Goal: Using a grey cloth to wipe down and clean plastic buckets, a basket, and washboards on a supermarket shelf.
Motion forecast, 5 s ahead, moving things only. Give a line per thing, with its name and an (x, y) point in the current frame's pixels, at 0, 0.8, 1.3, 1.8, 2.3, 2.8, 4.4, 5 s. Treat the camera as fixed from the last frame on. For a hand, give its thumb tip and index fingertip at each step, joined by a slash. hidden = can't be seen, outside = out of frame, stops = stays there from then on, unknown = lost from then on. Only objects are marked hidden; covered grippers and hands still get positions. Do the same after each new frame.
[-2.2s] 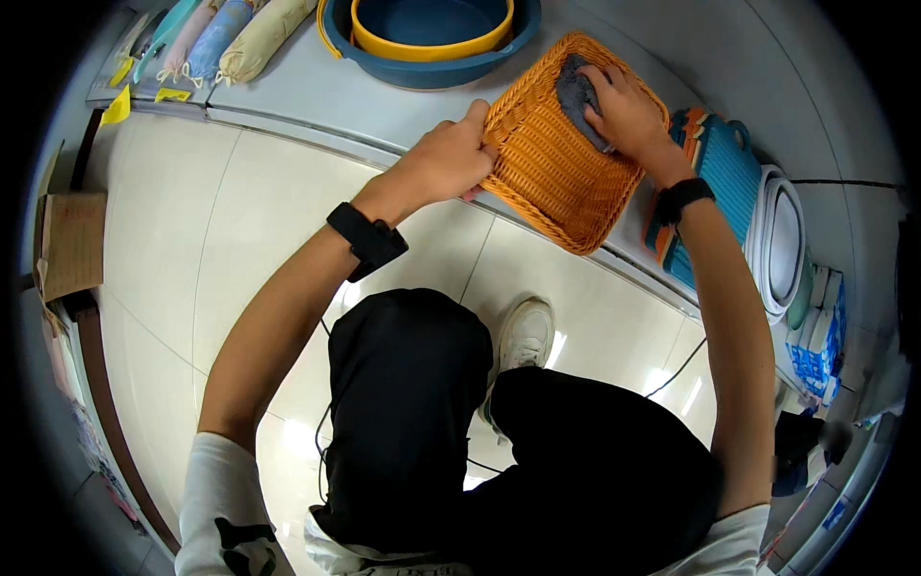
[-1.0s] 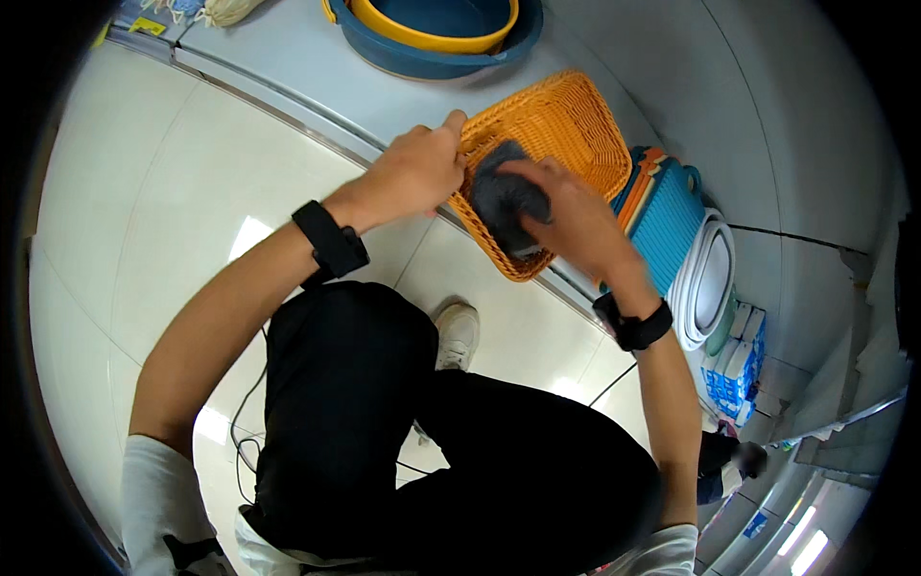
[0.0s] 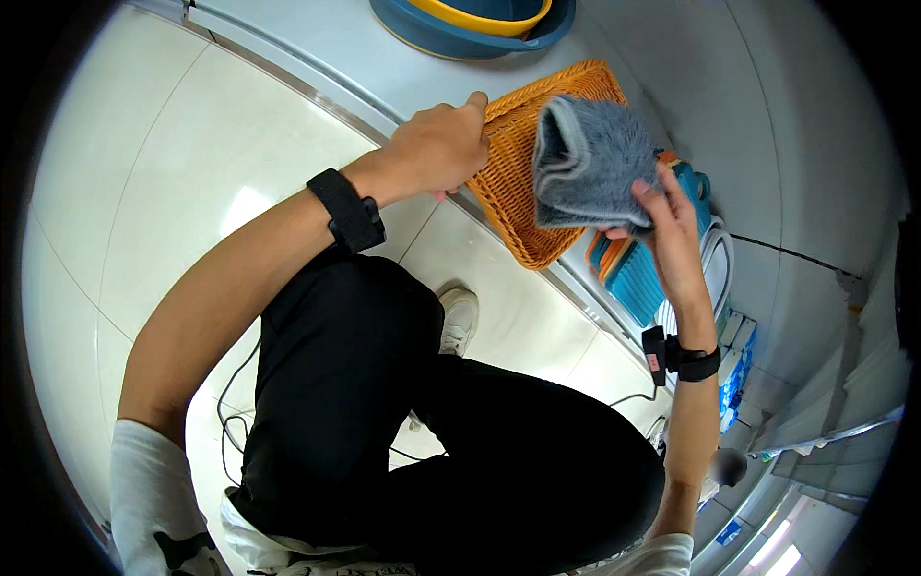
orange woven basket: (535, 166) (562, 161) (556, 175) (550, 175) (577, 148) (570, 153) (550, 169) (565, 157)
grey fluffy cloth: (593, 164) (532, 192) (593, 188) (589, 105) (530, 170) (563, 221) (593, 164) (568, 153)
left hand: (479, 133)/(470, 129) (484, 127)/(474, 120) (479, 137)/(482, 126) (481, 152)/(487, 142) (492, 165)/(483, 145) (487, 151)/(484, 129) (508, 131)/(490, 86) (568, 111)/(565, 110)
right hand: (639, 178)/(631, 161) (527, 197)/(543, 152) (597, 195)/(610, 156) (588, 89)/(614, 66) (523, 162)/(518, 134) (578, 237)/(554, 221) (669, 147)/(637, 130) (740, 178)/(675, 138)

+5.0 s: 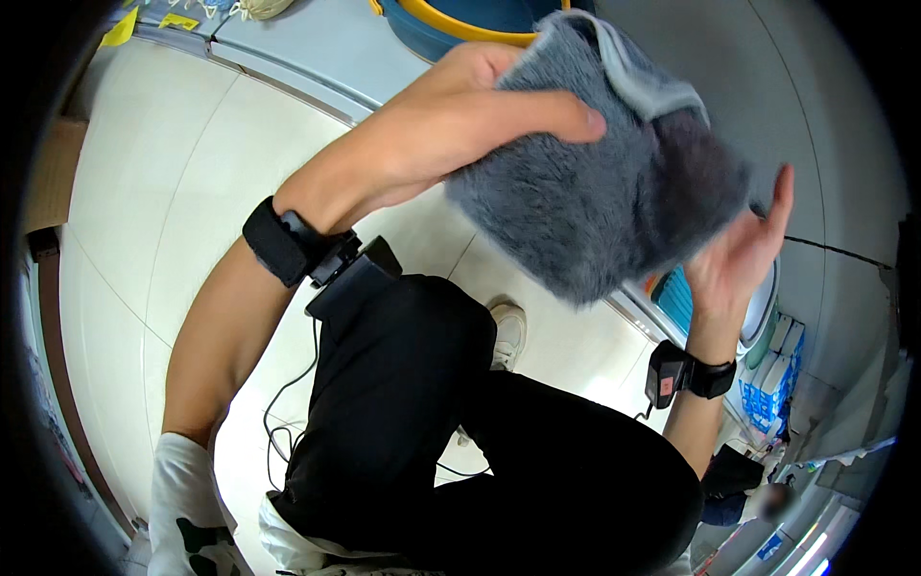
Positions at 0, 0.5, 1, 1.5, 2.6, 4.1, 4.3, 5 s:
orange woven basket: (600, 166) (620, 143) (620, 143) (620, 143) (620, 143) (640, 216) (709, 353) (188, 346)
grey fluffy cloth: (602, 161) (576, 186) (581, 223) (613, 171) (716, 195) (689, 315) (766, 430) (585, 347)
left hand: (594, 118)/(593, 118) (522, 184)/(536, 163) (530, 164)/(537, 140) (569, 141)/(589, 117) (593, 195)/(572, 142) (649, 257)/(646, 165) (823, 140)/(663, 100) unknown
right hand: (774, 173)/(705, 136) (655, 194)/(647, 155) (663, 241)/(672, 177) (712, 233)/(708, 217) (728, 230)/(750, 190) (644, 314)/(669, 242) (669, 419)/(756, 313) (564, 390)/(551, 280)

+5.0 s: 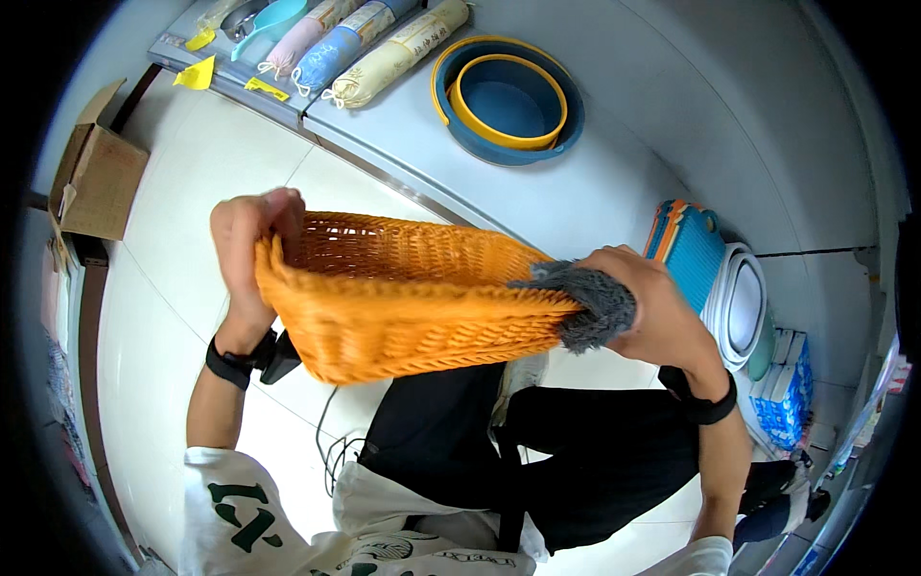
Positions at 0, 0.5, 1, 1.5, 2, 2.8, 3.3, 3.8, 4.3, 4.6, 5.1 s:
orange woven basket: (417, 295) (495, 235) (467, 301) (425, 322) (498, 258) (458, 277) (497, 202) (522, 234) (557, 218) (491, 251) (504, 193)
grey fluffy cloth: (590, 302) (609, 293) (550, 361) (522, 356) (512, 354) (626, 230) (656, 226) (665, 203) (552, 240) (622, 193) (627, 215)
left hand: (275, 196)/(279, 233) (525, 297)/(512, 213) (425, 265)/(410, 307) (344, 220)/(341, 257) (526, 301)/(468, 298) (300, 200)/(304, 172) (337, 205)/(363, 200) (416, 266)/(429, 234) (436, 245)/(463, 263) (386, 248)/(421, 216) (375, 231)/(393, 184)
right hand: (585, 331)/(572, 272) (599, 316)/(605, 260) (566, 396)/(549, 336) (546, 389)/(519, 327) (546, 377)/(548, 317) (618, 271)/(593, 217) (670, 184)/(615, 184) (663, 188)/(643, 204) (533, 339)/(563, 217) (605, 232)/(639, 184) (650, 190)/(618, 217)

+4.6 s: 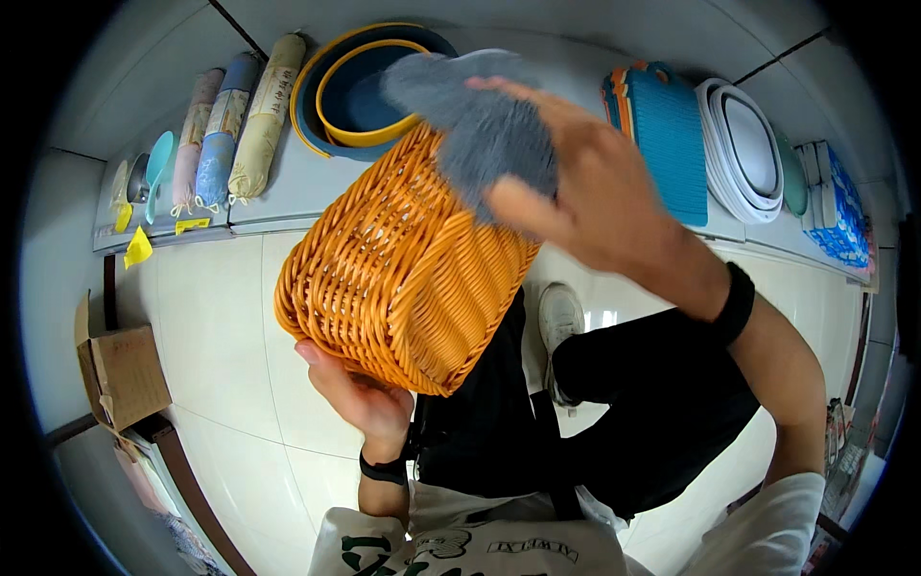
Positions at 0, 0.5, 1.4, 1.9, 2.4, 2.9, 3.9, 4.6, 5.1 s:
orange woven basket: (410, 266) (380, 209) (350, 190) (476, 233) (517, 223) (417, 248) (464, 231) (565, 168) (515, 116)
grey fluffy cloth: (482, 127) (539, 130) (512, 172) (520, 76) (452, 334) (462, 168) (556, 94) (716, 73) (788, 174)
left hand: (289, 351)/(315, 288) (252, 363)/(265, 288) (262, 368)/(271, 289) (368, 281)/(414, 213) (359, 346)/(395, 284) (282, 325)/(316, 252) (306, 314)/(340, 246) (588, 268)/(550, 249) (535, 179)/(523, 168)
right hand: (486, 189)/(503, 97) (542, 87)/(536, 135) (527, 117)/(481, 140) (535, 132)/(530, 81) (488, 441)/(456, 380) (525, 252)/(480, 141) (592, 125)/(605, 54) (731, 69)/(743, 76) (833, 201)/(846, 195)

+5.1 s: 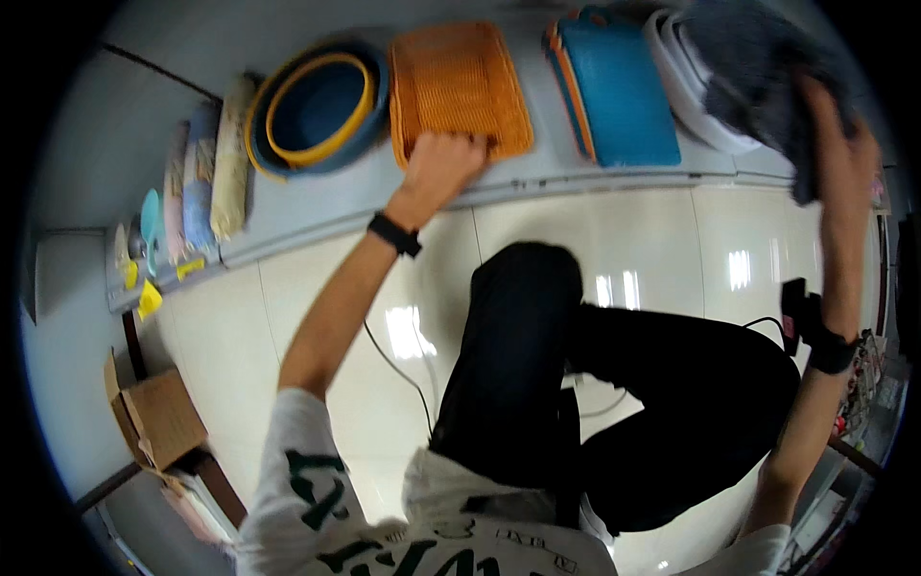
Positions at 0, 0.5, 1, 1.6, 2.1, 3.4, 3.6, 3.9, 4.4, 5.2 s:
grey fluffy cloth: (763, 84) (861, 341) hidden hidden hidden (709, 393) (721, 331) (701, 310) (729, 257) (824, 130)
left hand: (497, 150)/(482, 142) (500, 212)/(531, 195) (435, 388)/(431, 382) (396, 478)/(402, 471) (388, 489)/(394, 480) (541, 210)/(528, 195) (534, 216)/(524, 193) (519, 200)/(498, 187) (512, 187)/(488, 190) (574, 178)/(573, 184)
right hand: (821, 104)/(837, 99) (865, 371)/(878, 361) unknown

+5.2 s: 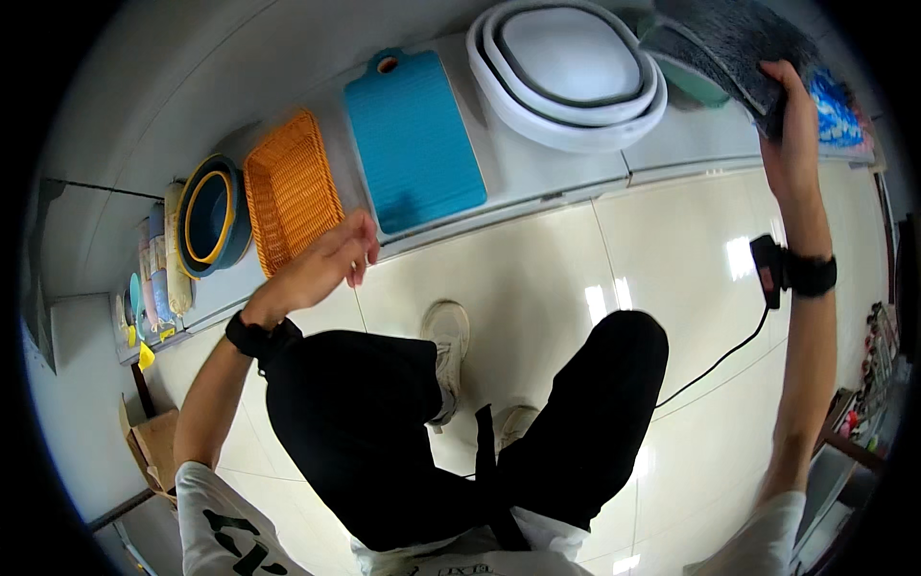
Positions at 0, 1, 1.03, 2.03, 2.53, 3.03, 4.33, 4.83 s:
orange woven basket: (292, 192) (292, 192) (292, 192) (292, 192) (292, 192) (292, 192) (292, 192) (289, 163)
grey fluffy cloth: (727, 50) (609, 123) (609, 126) (647, 195) (681, 244) (703, 268) (704, 283) (664, 334)
stack of washboards, teal on top: (414, 141) (414, 141) (414, 141) (424, 131) (445, 117) (459, 97) (514, 79) (510, 94)
left hand: (369, 237)/(376, 242) (317, 257)/(318, 272) (317, 259)/(317, 275) (435, 174)/(391, 186) (452, 141)/(419, 140) (464, 122)/(426, 112) (472, 118)/(429, 135) (317, 198)/(307, 168)
right hand: (766, 62)/(756, 51) (640, 147)/(633, 114) (639, 154)/(634, 118) (678, 191)/(662, 176) (715, 259)/(703, 238) (733, 285)/(723, 265) (728, 308)/(724, 286) (696, 389)/(755, 308)

